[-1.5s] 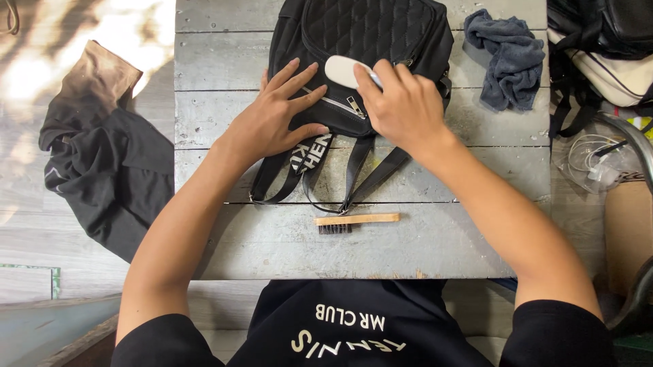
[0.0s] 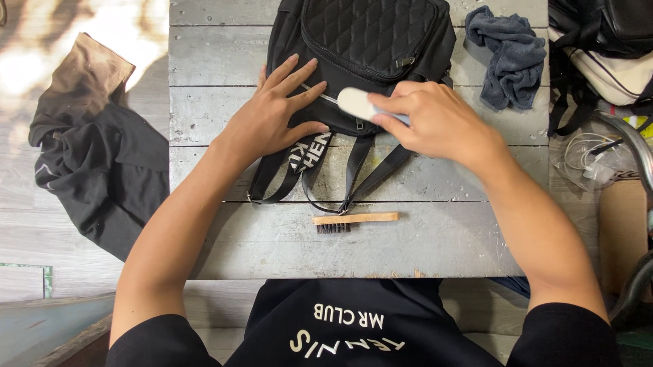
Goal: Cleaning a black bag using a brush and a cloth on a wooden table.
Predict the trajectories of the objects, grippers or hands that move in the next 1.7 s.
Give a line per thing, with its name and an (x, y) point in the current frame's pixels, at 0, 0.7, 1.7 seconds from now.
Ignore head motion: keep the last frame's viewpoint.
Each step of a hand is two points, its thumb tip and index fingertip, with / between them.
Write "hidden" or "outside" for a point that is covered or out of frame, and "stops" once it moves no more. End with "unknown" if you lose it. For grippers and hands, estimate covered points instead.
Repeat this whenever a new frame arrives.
white brush with blue handle: (365, 106) (363, 108) (370, 82)
right hand: (378, 118)/(365, 100) (378, 118)/(364, 101) (381, 97)/(376, 75)

